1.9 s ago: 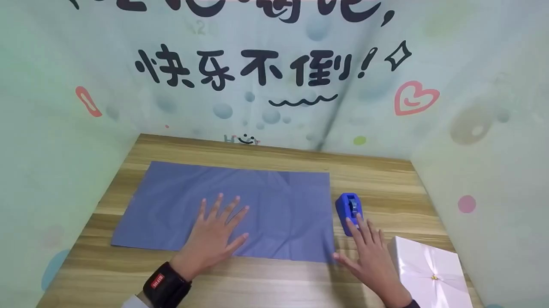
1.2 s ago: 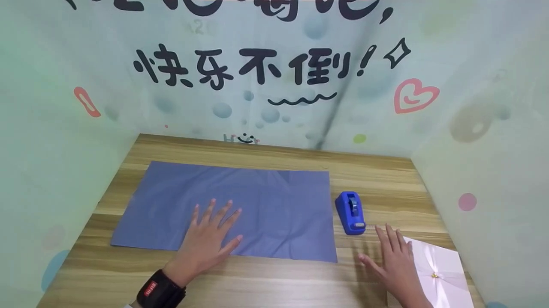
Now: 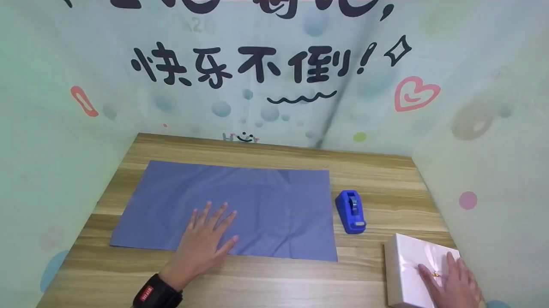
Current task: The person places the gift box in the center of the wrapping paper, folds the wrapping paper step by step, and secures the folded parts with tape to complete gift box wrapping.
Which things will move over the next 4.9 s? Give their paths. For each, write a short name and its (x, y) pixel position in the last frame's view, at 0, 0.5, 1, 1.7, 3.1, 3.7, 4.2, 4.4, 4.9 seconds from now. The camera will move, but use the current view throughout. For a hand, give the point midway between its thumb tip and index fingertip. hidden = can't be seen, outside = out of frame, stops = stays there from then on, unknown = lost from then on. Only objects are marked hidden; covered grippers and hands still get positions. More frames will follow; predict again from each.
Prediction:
white gift box with ribbon: (426, 272) (426, 272) (425, 270) (396, 272) (316, 268) (291, 242) (238, 198) stops
right hand: (435, 254) (446, 258) (445, 257) (413, 250) (336, 244) (347, 254) (361, 269) stops

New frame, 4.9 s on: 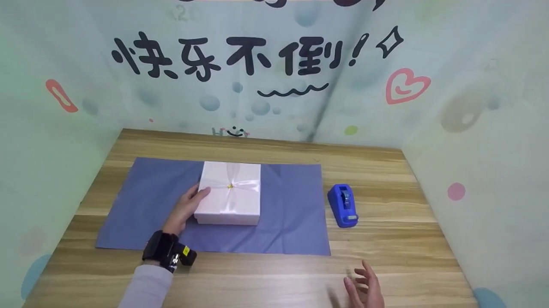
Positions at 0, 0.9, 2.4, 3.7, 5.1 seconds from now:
white gift box with ribbon: (229, 192) (230, 192) (272, 225) (276, 231) (252, 228)
blue wrapping paper: (221, 206) (221, 206) (266, 239) (241, 244) (237, 245)
left hand: (202, 179) (201, 179) (243, 208) (307, 295) (250, 221)
right hand: (354, 261) (333, 230) (377, 268) (336, 261) (275, 242)

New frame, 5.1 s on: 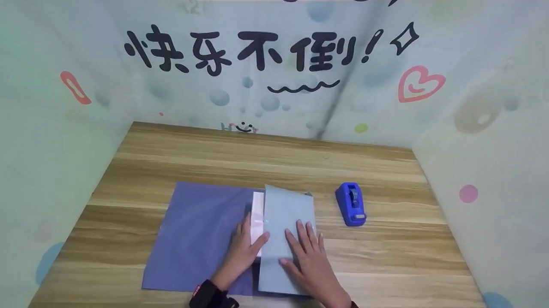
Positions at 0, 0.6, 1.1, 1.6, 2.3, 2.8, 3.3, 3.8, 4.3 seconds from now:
left hand: (257, 217) (257, 217) (255, 216) (256, 215) (223, 236) (167, 240) (156, 238) (164, 231) (212, 227)
right hand: (282, 238) (271, 218) unknown

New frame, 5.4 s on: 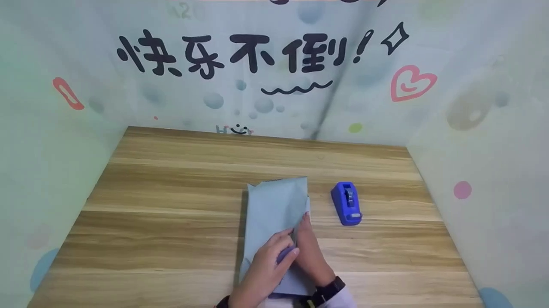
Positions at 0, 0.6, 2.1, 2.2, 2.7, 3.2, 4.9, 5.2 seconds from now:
left hand: (294, 246) (303, 254) (297, 221) (300, 221) (302, 226) unknown
right hand: (291, 217) (307, 211) (309, 227) (309, 227) (319, 219) (351, 205) (357, 212) (356, 214)

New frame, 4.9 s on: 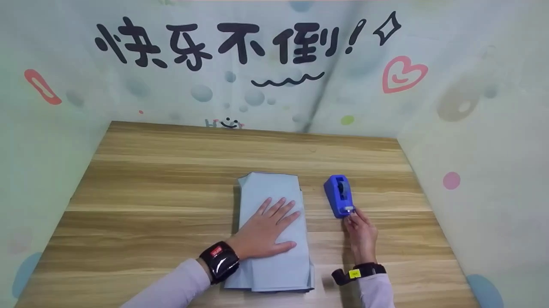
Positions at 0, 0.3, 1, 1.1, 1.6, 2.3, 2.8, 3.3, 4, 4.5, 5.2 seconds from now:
piece of clear tape: (349, 210) (350, 212) (354, 211) (359, 212) (312, 216) (301, 215) (299, 217) (301, 218) (300, 219) hidden hidden
right hand: (350, 204) (349, 207) (354, 207) (356, 206) (319, 198) (301, 201) (301, 206) (302, 215) (298, 226) (294, 230) (298, 218)

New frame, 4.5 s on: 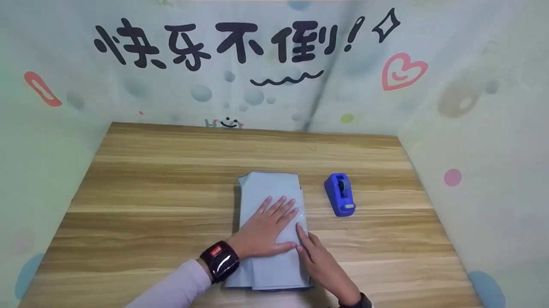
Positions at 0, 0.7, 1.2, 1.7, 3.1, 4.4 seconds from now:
blue wrapping paper: (271, 231) (275, 221) (277, 202) (278, 200) stops
left hand: (295, 220) (271, 218) (258, 206) (255, 206) (262, 233) (258, 225)
right hand: (295, 228) (299, 217) (300, 201) (301, 208) (298, 224) (296, 227)

